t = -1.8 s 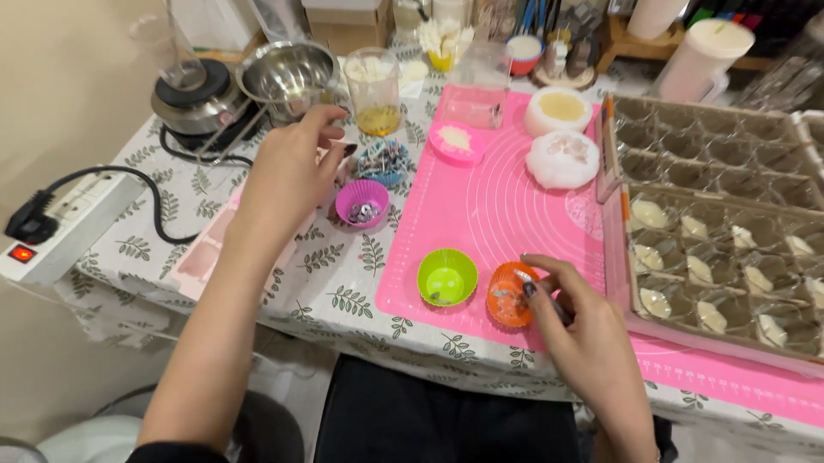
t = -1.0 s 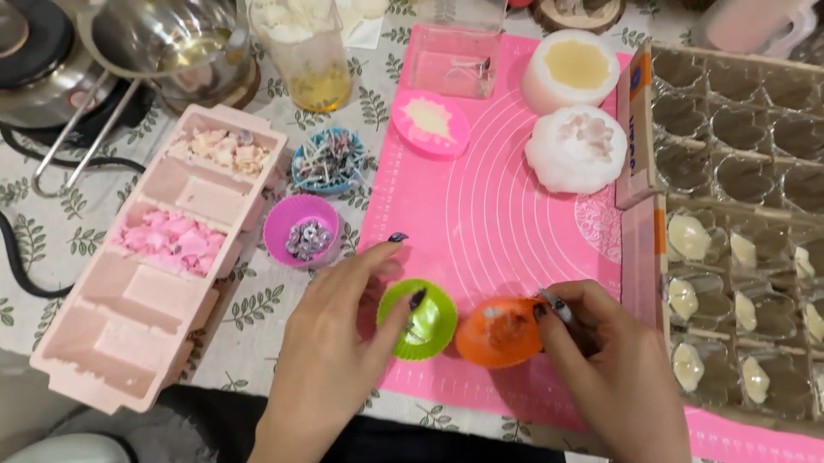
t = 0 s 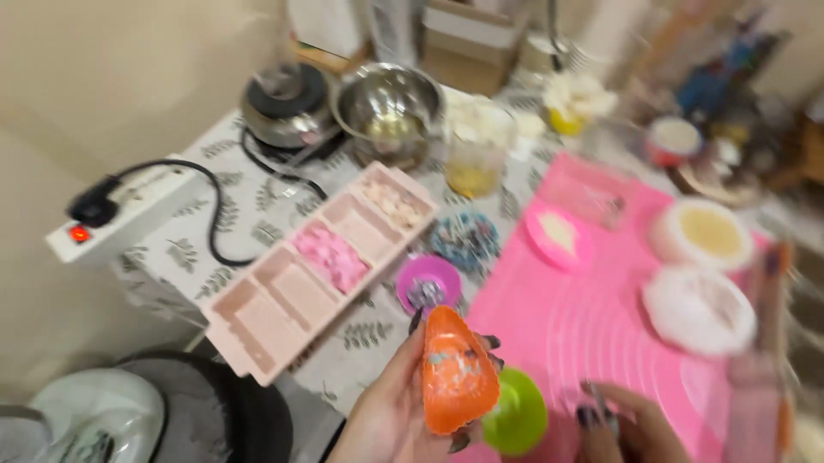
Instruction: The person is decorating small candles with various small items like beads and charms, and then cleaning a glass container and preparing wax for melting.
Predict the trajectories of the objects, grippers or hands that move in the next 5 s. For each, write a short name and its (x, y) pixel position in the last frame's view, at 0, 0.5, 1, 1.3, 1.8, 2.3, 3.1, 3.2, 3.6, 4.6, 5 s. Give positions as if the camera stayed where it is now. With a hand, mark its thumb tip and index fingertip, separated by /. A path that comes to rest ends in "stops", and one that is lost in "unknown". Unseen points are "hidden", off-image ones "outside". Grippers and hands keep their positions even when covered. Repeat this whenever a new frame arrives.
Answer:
orange silicone cup: (456, 370) (375, 118) (390, 43) outside (414, 93) (637, 334) (650, 300) (650, 300) (650, 300) hidden hidden
green silicone cup: (514, 412) (514, 412) (514, 412) (514, 412) (514, 412) (514, 412) (580, 314) (592, 334) (583, 358) (649, 314) (652, 307)
small metal snips: (600, 406) (573, 362) (636, 218) (637, 250) (534, 176) (704, 349) (689, 362) (669, 365) (642, 375) (652, 328) (651, 317)
left hand: (419, 332)/(484, 344) (334, 112)/(381, 109) (380, 65)/(394, 22) (364, 5)/outside (384, 74)/(431, 98) (553, 341)/(566, 256) (584, 349)/(543, 288) (596, 364)/(545, 279) (542, 358)/(534, 303) (636, 316)/(605, 259) (459, 281)/(431, 228)
right hand: (591, 411)/(598, 389) (555, 352)/(566, 336) (580, 195)/(607, 197) (592, 224)/(616, 228) (518, 177)/(507, 174) (684, 347)/(676, 354) (668, 346)/(672, 352) (651, 354)/(649, 362) (616, 366)/(631, 377) (647, 324)/(660, 328) (642, 312)/(655, 315)

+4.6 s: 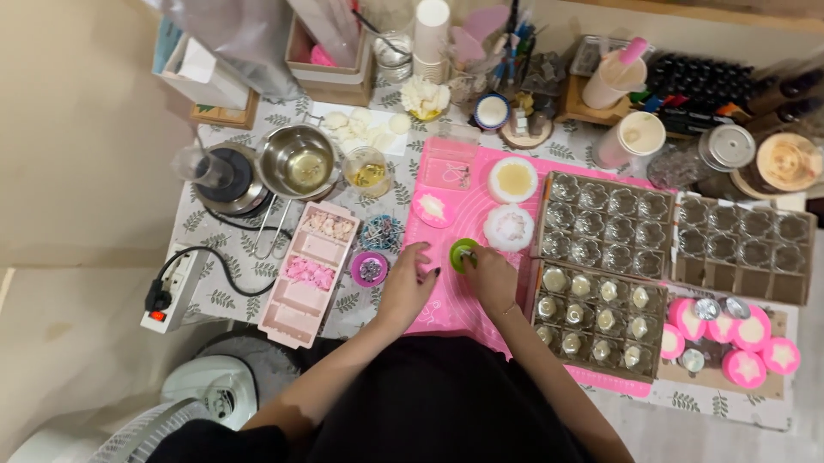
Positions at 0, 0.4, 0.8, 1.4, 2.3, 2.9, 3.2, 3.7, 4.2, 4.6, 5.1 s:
blue silicone cup of wick scraps: (381, 233) (381, 233) (381, 233) (381, 233) (381, 233) (381, 233) (381, 233) (381, 233) (386, 230) (386, 230) (425, 238)
small metal snips: (469, 258) (467, 254) (437, 231) (403, 219) (419, 243) (418, 247) (422, 237) (414, 249) (411, 233) (409, 233) (453, 241)
left hand: (437, 273)/(427, 245) (358, 276)/(340, 251) (351, 291)/(332, 276) (345, 253)/(337, 220) (347, 256)/(361, 219) (375, 220)/(370, 187) (348, 227)/(342, 209) (351, 247)/(346, 227) (365, 231)/(361, 209) (365, 229)/(363, 208) (403, 241)/(403, 214)
right hand: (465, 258)/(474, 257) (461, 253)/(470, 252) (425, 234)/(434, 231) (393, 223)/(394, 215) (411, 246)/(417, 238) (410, 247)/(416, 240) (413, 237)/(419, 236) (402, 249)/(407, 247) (403, 231)/(410, 240) (395, 234)/(402, 243) (441, 244)/(449, 252)

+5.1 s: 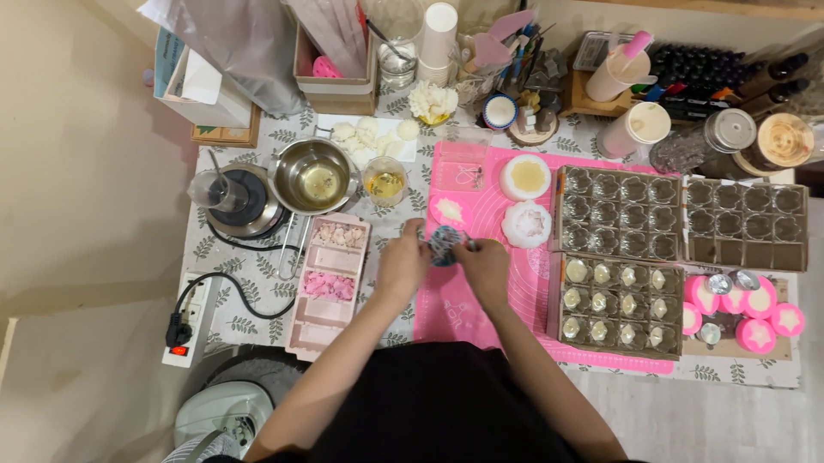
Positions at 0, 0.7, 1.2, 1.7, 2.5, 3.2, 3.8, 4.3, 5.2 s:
blue silicone cup of wick scraps: (444, 244) (481, 253) (494, 254) stops
small metal snips: (470, 244) (510, 257) (511, 260) (405, 244) (412, 230) (435, 238) (585, 330) (579, 308) (566, 258)
left hand: (423, 249)/(419, 222) (455, 253)/(446, 232) (346, 279)/(331, 263) (336, 284)/(320, 262) (333, 279)/(317, 256) (345, 278)/(330, 255) (446, 270)/(441, 240) (505, 277)/(505, 249) (410, 266)/(404, 247)
right hand: (459, 248)/(467, 256) (501, 258)/(506, 263) (499, 260)/(504, 260) (396, 245)/(399, 239) (403, 236)/(406, 241) (422, 244)/(415, 244) (567, 329)/(566, 337) (601, 390)/(594, 394) (585, 259)/(551, 240)

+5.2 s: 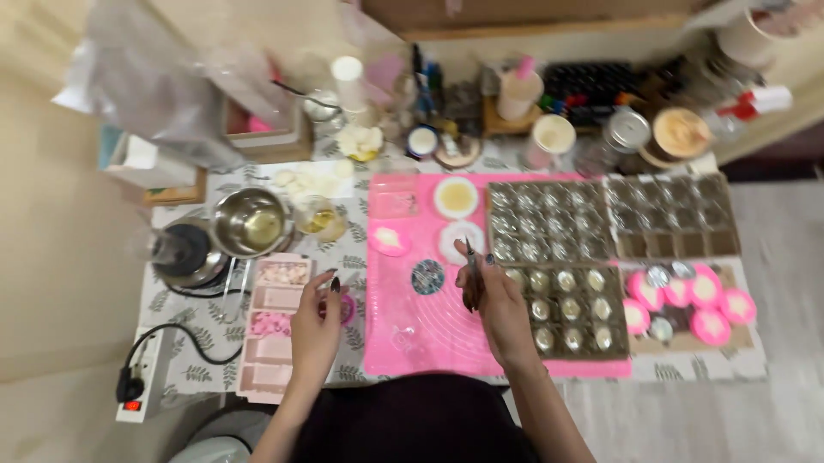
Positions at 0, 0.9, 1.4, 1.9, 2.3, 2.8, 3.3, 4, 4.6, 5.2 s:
small metal snips: (471, 264) (366, 261) (303, 262) (237, 301) (268, 298) (303, 293) (334, 290) (308, 298) (376, 253) (368, 261)
white paper tissue: hidden (91, 139) (84, 121) (171, 224) (260, 254) (264, 278) (280, 279) (279, 329) (353, 270) (344, 276)
left hand: (335, 292)/(332, 275) (93, 174)/(82, 162) (79, 149)/(86, 144) (164, 318)/(181, 287) (259, 295)/(267, 272) (264, 308)/(240, 285) (293, 314)/(297, 284) (280, 326)/(300, 314) (161, 266)/(94, 209) (168, 267)/(119, 208)
right hand: (486, 261)/(458, 249) (355, 276)/(357, 259) (287, 271)/(295, 252) (234, 302)/(225, 310) (301, 314)/(304, 304) (320, 321)/(316, 299) (318, 306)/(314, 300) (297, 315)/(297, 305) (367, 261)/(367, 263) (357, 270)/(360, 276)

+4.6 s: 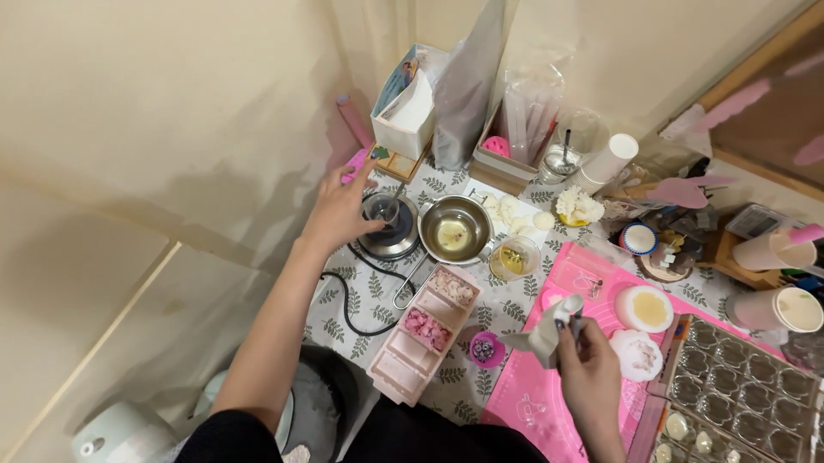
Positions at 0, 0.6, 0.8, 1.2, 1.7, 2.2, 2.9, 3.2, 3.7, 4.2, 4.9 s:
small metal snips: (575, 329) (557, 328) (555, 331) (553, 333) (551, 333) (554, 338) (606, 393) (580, 396) (564, 401) stops
white paper tissue: (546, 331) (530, 330) (529, 332) (528, 335) (526, 335) (530, 340) (580, 392) (559, 396) (546, 404) (550, 399) (548, 396)
small glass beaker: (380, 211) (382, 209) (381, 210) (379, 209) (380, 209) (394, 222) (499, 310) (508, 306) stops
metal spoon: (394, 199) (397, 195) (395, 196) (390, 197) (392, 194) (409, 207) (515, 309) (522, 307) stops
left hand: (383, 226)/(373, 159) (383, 228)/(383, 166) (382, 228)/(381, 165) (380, 227)/(378, 164) (382, 224)/(378, 166) (400, 241)/(397, 177) (510, 328)/(509, 284) (523, 321)/(511, 275) (501, 282)/(543, 227) (504, 287)/(547, 235) (508, 290)/(548, 237)
right hand: (563, 330)/(558, 332) (543, 331)/(540, 336) (540, 334)/(537, 334) (540, 337)/(539, 337) (537, 334)/(535, 337) (542, 342)/(542, 345) (595, 390)/(594, 394) (569, 392)/(573, 390) (554, 400)/(557, 397) stops

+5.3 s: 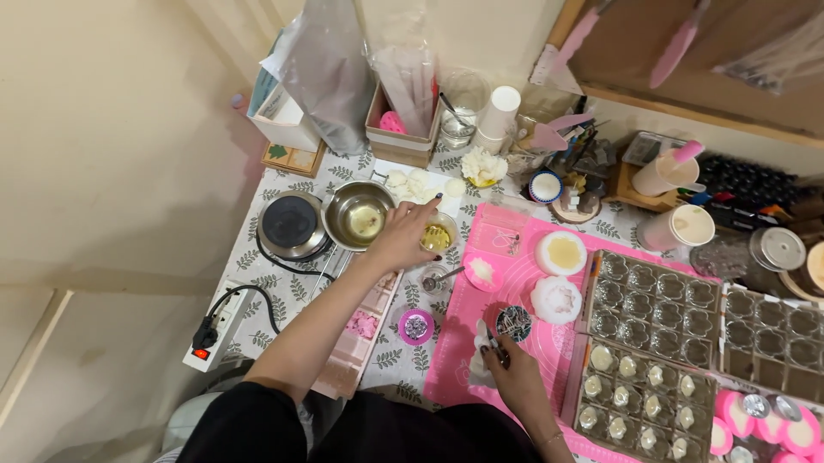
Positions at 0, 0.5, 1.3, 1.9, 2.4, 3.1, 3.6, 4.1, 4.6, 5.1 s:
small metal snips: (497, 350) (495, 345) (491, 347) (494, 351) (493, 350) (484, 344) (481, 341) (473, 341) (468, 349) (472, 334)
white paper tissue: (482, 358) (480, 352) (478, 356) (480, 358) (480, 358) (475, 353) (476, 349) (472, 353) (465, 330) (465, 330)
clear plastic cup for melted wax: (436, 235) (417, 225) (310, 231) (304, 234) (343, 214) (361, 207) (357, 208) (357, 208) (344, 200) (342, 195)
left hand: (435, 260)/(435, 197) (424, 252)/(409, 188) (320, 258)/(309, 207) (329, 247)/(320, 206) (323, 227)/(330, 205) (339, 214)/(341, 207) (337, 217)/(339, 210) (346, 224)/(349, 205) (335, 219)/(336, 197) (347, 220)/(333, 172)
right hand: (488, 352)/(495, 349) (486, 348)/(492, 342) (482, 350)/(487, 342) (485, 351)/(492, 341) (485, 351)/(493, 344) (478, 348)/(482, 345) (478, 349)/(479, 349) (469, 350)/(475, 340) (482, 357)/(480, 352) (478, 341)/(481, 335)

